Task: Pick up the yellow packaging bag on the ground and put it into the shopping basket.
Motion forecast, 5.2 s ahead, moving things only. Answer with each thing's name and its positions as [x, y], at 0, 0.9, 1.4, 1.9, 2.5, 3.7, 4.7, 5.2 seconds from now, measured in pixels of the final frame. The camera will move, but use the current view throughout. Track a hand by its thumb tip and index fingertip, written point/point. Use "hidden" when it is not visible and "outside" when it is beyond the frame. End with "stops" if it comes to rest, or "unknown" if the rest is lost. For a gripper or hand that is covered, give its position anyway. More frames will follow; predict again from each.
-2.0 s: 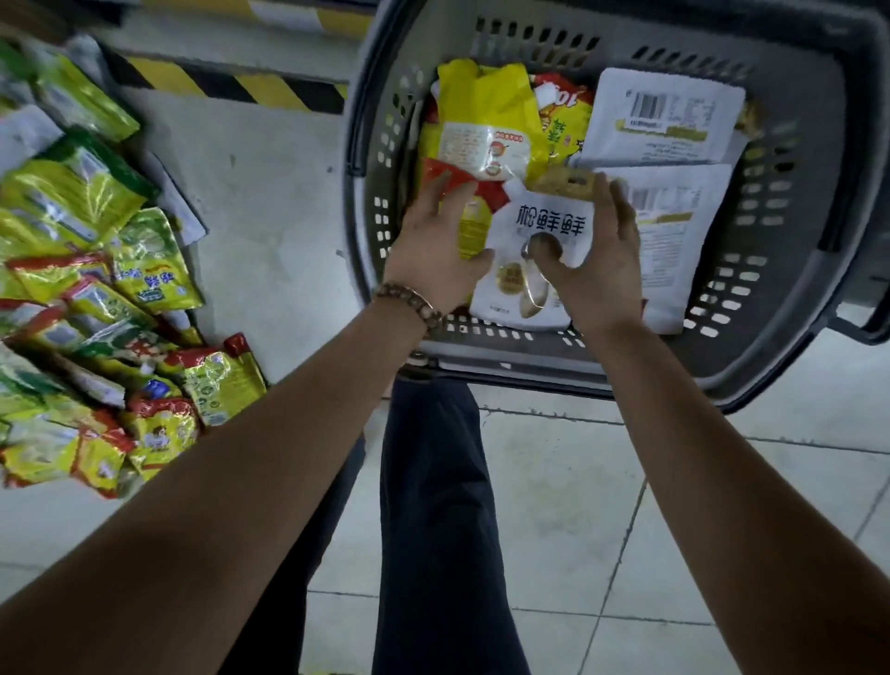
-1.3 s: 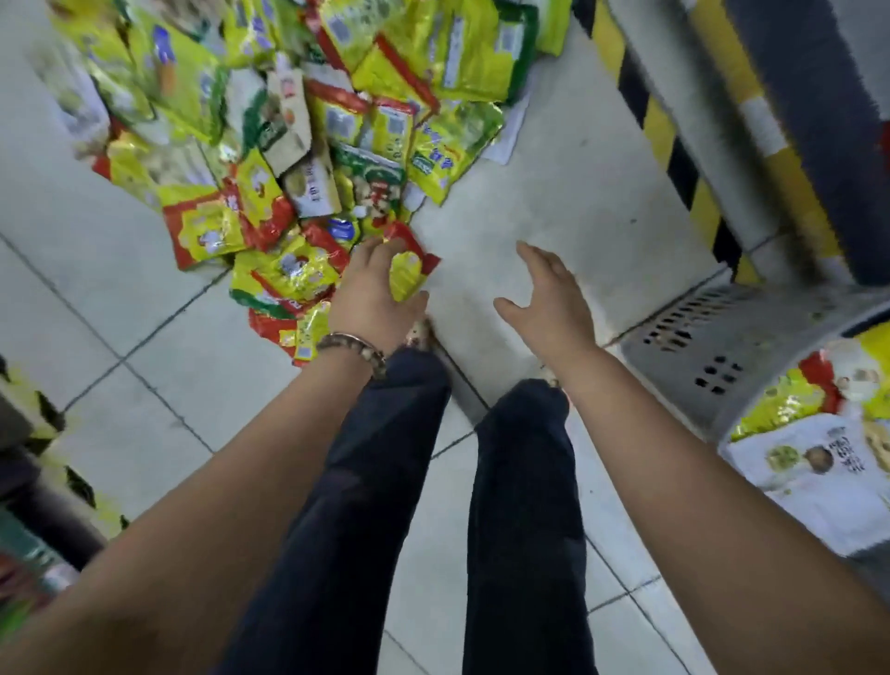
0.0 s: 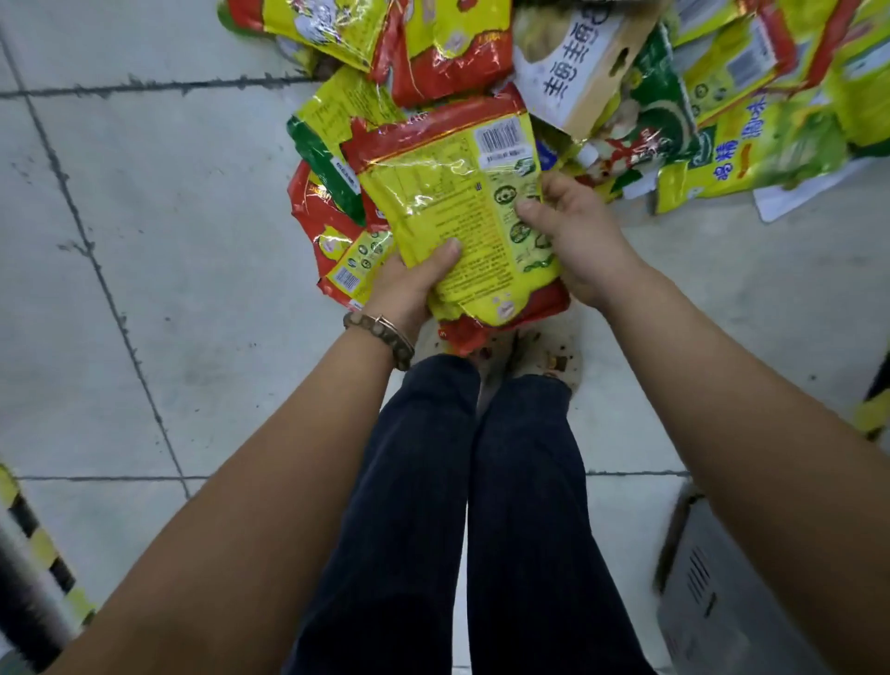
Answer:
yellow seasoning bag with red edges: [459, 209] [361, 225] [303, 207] [285, 245] [287, 210] outside outside outside
yellow and red rooster bag: [452, 39] outside [377, 188] [378, 257] [389, 239] outside outside outside
yellow and red rooster bag: [460, 175] [460, 175] [460, 175] [427, 178] [499, 175] outside outside outside
left hand: [482, 238]/[457, 232] [369, 245]/[360, 244] [324, 195]/[368, 209] [372, 272]/[363, 260] [385, 258]/[368, 244] outside outside outside
right hand: [513, 209]/[505, 194] [444, 97]/[402, 20] [417, 227]/[368, 209] [449, 169]/[444, 125] [520, 173]/[541, 161] outside outside outside

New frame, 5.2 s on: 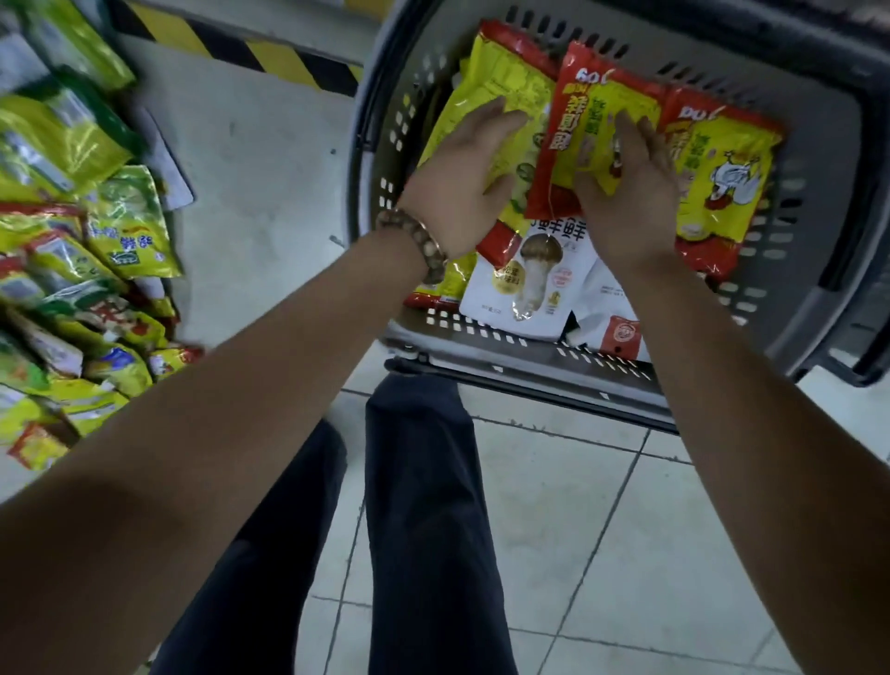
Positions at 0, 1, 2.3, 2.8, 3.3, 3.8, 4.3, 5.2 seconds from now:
yellow and red rooster bag: [591, 132] hidden hidden hidden hidden hidden hidden [605, 117]
yellow spouted pouch with green base: [58, 142] [58, 142] outside outside outside outside outside [599, 234]
red-bordered yellow rooster bag: hidden outside outside outside outside outside outside [687, 300]
left hand: [508, 170]/[516, 108] outside outside outside outside outside outside [575, 271]/[543, 245]
right hand: [580, 167]/[627, 107] [6, 198]/outside outside outside outside outside outside [715, 290]/[727, 280]

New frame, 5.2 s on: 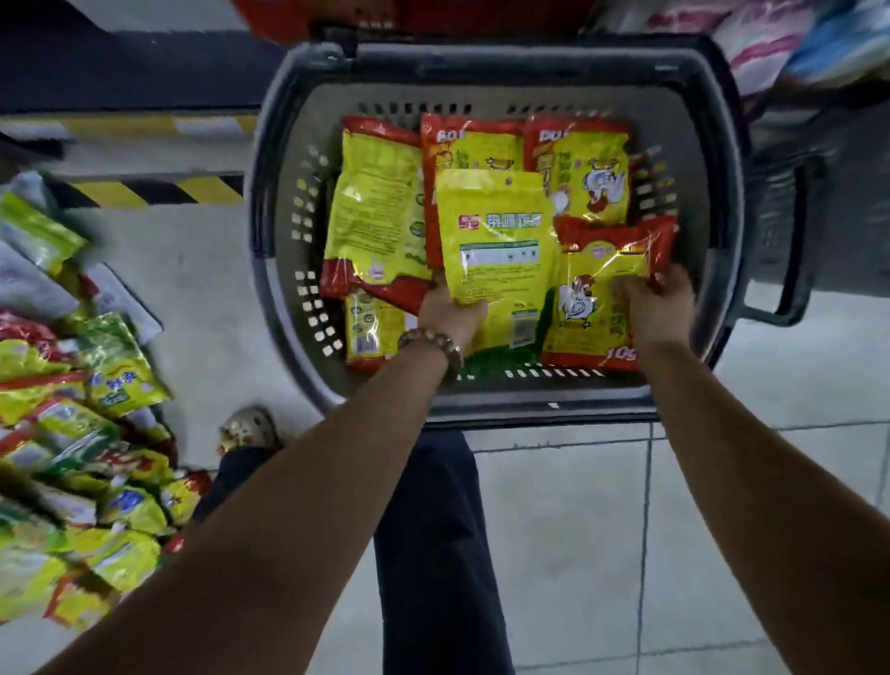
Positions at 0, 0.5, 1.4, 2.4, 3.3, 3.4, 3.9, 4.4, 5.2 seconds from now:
yellow spouted pouch with green base: [496, 264] [505, 271] [526, 271] [517, 322] stops
red-bordered yellow rooster bag: [605, 295] [591, 287] [627, 234] hidden hidden hidden hidden hidden hidden
cream mushroom seasoning pouch with black label: outside outside outside outside outside outside outside [17, 567] outside
white and tan mushroom seasoning bag: [68, 510] [68, 510] [68, 510] [68, 510] [18, 523] [16, 526] outside outside outside
left hand: [490, 301]/[461, 285] [505, 324]/[484, 231] [518, 323]/[497, 240] [19, 446]/outside [26, 512]/[24, 513] [18, 525]/[17, 526] outside [75, 562]/[57, 571] [0, 588]/outside
right hand: [622, 280]/[632, 267] [547, 293]/[612, 247] [627, 235]/[633, 205] [51, 387]/[32, 346] outside outside outside outside outside

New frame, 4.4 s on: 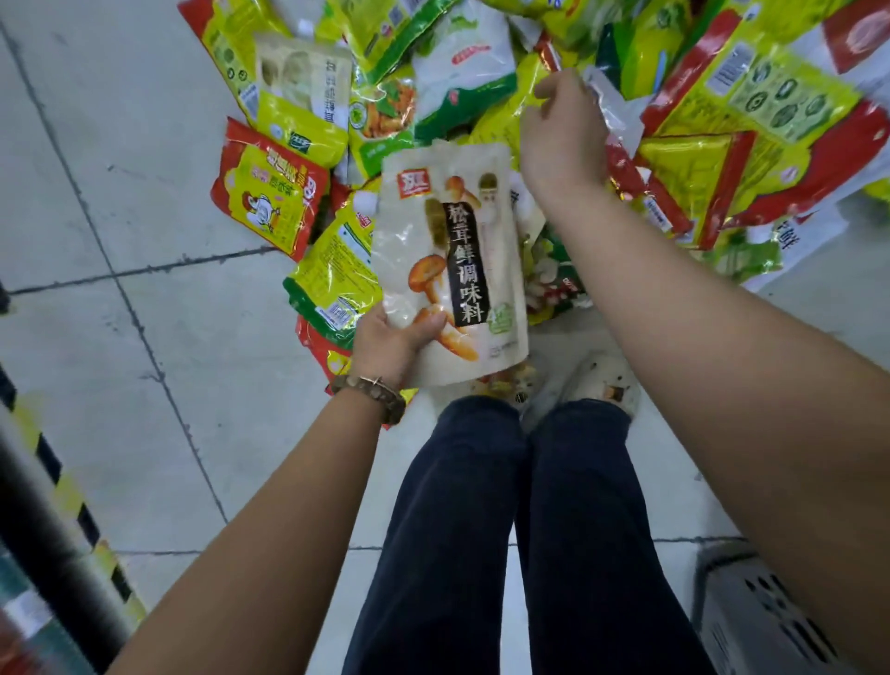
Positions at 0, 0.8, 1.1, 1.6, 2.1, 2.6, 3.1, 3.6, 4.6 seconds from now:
cream mushroom seasoning pouch with black label: [449, 262] [465, 220] [868, 338] outside outside outside outside outside outside
white and tan mushroom seasoning bag: [570, 207] [647, 247] outside outside outside outside outside stops
left hand: [443, 322]/[430, 304] [444, 289]/[436, 274] [644, 388]/[655, 353] outside outside outside outside outside [565, 350]/[545, 271]
right hand: [537, 113]/[540, 91] [644, 269]/[668, 231] outside outside outside outside outside outside [650, 323]/[669, 290]

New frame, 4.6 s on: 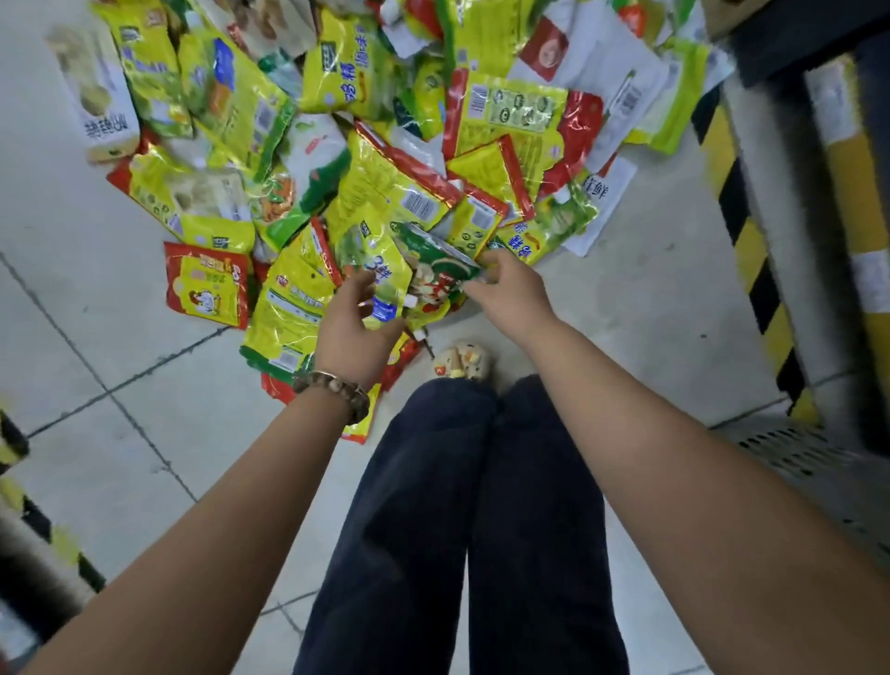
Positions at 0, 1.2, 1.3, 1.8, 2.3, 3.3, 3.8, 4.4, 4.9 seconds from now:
large yellow bag with red edges: [389, 188] [399, 164] [394, 177] [407, 253] [413, 235] outside outside outside outside
yellow seasoning bag with red edges: [517, 128] [517, 128] [517, 128] [505, 120] [535, 122] outside outside outside outside
left hand: [402, 314]/[374, 269] [389, 198]/[344, 170] [401, 206]/[371, 187] [406, 246]/[380, 259] [415, 224]/[385, 239] outside outside outside outside
right hand: [463, 280]/[480, 255] [449, 107]/[426, 122] [442, 128]/[419, 144] [516, 112]/[537, 64] [544, 100]/[568, 72] outside outside outside outside

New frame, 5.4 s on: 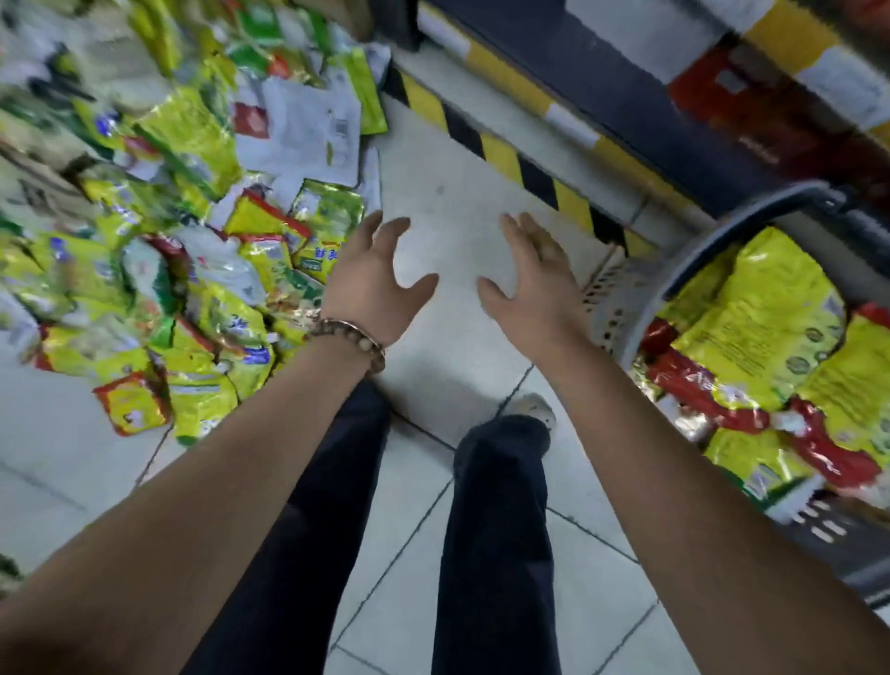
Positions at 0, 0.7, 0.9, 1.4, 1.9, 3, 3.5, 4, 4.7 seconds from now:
white spouted pouch with red label: [299, 129] [299, 129] [290, 134] [304, 124] [270, 263] [164, 313] [247, 232] [545, 293] [714, 332]
translucent white spouted pouch: [220, 264] [220, 264] [220, 264] [220, 264] [220, 264] [228, 225] [338, 166] [752, 329] [795, 380]
left hand: [431, 273]/[402, 216] [264, 248]/[236, 227] [280, 229]/[260, 211] [259, 220]/[249, 213] [261, 275]/[252, 269] [162, 323]/[144, 323] [235, 248]/[224, 232] [519, 282]/[537, 263] [740, 372]/[773, 310]
right hand: [482, 275]/[508, 208] [296, 159]/[302, 137] [287, 139]/[300, 85] [298, 102]/[290, 76] [277, 249]/[266, 240] [248, 212]/[245, 225] [377, 140]/[369, 145] outside/[888, 324] [813, 365]/[827, 338]

